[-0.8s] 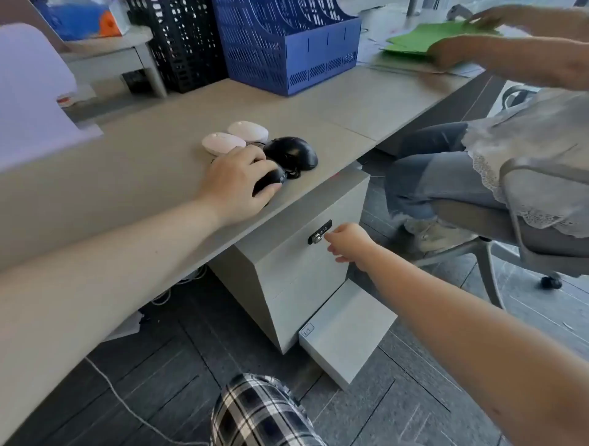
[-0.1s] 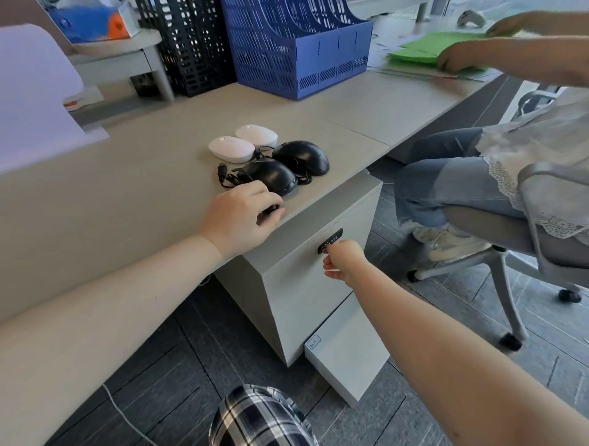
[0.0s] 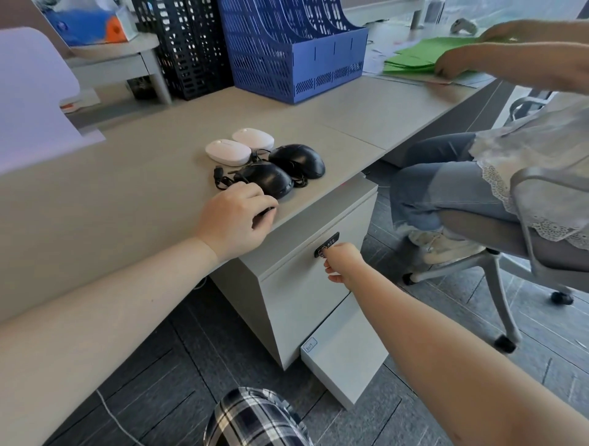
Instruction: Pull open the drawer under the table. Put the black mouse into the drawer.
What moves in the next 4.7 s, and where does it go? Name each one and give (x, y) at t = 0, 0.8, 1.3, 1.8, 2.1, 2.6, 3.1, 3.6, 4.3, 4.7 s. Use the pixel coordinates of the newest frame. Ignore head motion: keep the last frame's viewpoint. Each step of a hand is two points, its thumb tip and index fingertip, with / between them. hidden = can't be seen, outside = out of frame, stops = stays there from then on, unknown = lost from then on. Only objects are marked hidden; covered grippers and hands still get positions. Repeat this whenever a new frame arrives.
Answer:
desk cabinet drawer with lock: (319, 254) (365, 307) (378, 314) (388, 323) (397, 325) stops
black wired mouse: (266, 179) (266, 179) (266, 179) (266, 179) (265, 181) (271, 175) (305, 189) (382, 248) (354, 281) (353, 282)
black wired mouse: (298, 162) (298, 162) (298, 162) (298, 162) (298, 162) (288, 157) (338, 163) (397, 231) (361, 259) (360, 260)
left hand: (272, 207)/(273, 208) (269, 211)/(272, 207) (269, 211)/(272, 207) (270, 210)/(272, 207) (276, 188)/(255, 170) (299, 190)/(271, 159) (330, 208)/(299, 174) (406, 268)/(367, 221) (371, 304)/(343, 271) (370, 308)/(340, 265)
right hand: (326, 255)/(323, 255) (432, 318)/(451, 273) (455, 306)/(450, 318) (463, 307)/(469, 324) (379, 214)/(374, 226) (284, 168)/(294, 140) (332, 175)/(351, 147) (390, 246)/(398, 226) (356, 275)/(368, 247) (354, 269)/(366, 246)

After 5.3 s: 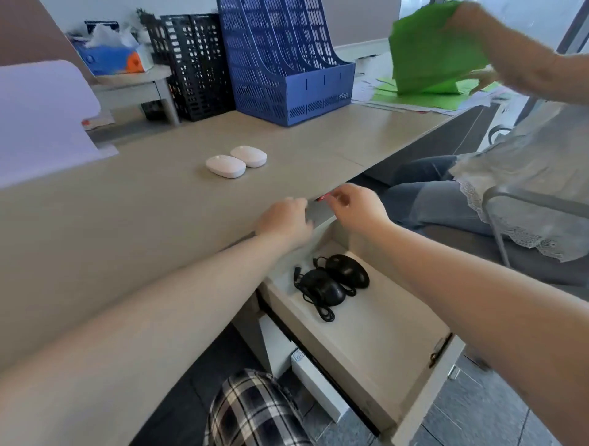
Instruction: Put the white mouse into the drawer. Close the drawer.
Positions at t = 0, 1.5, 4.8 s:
desk cabinet drawer with lock: (373, 331) (373, 331) (327, 276)
white mouse: (225, 166) (292, 202) (295, 263)
white mouse: (248, 155) (326, 179) (313, 249)
left hand: (310, 215)/(303, 211) (325, 207)/(275, 192) (292, 208)/(274, 184)
right hand: (328, 194)/(331, 197) (322, 195)/(337, 165) (380, 251)/(386, 248)

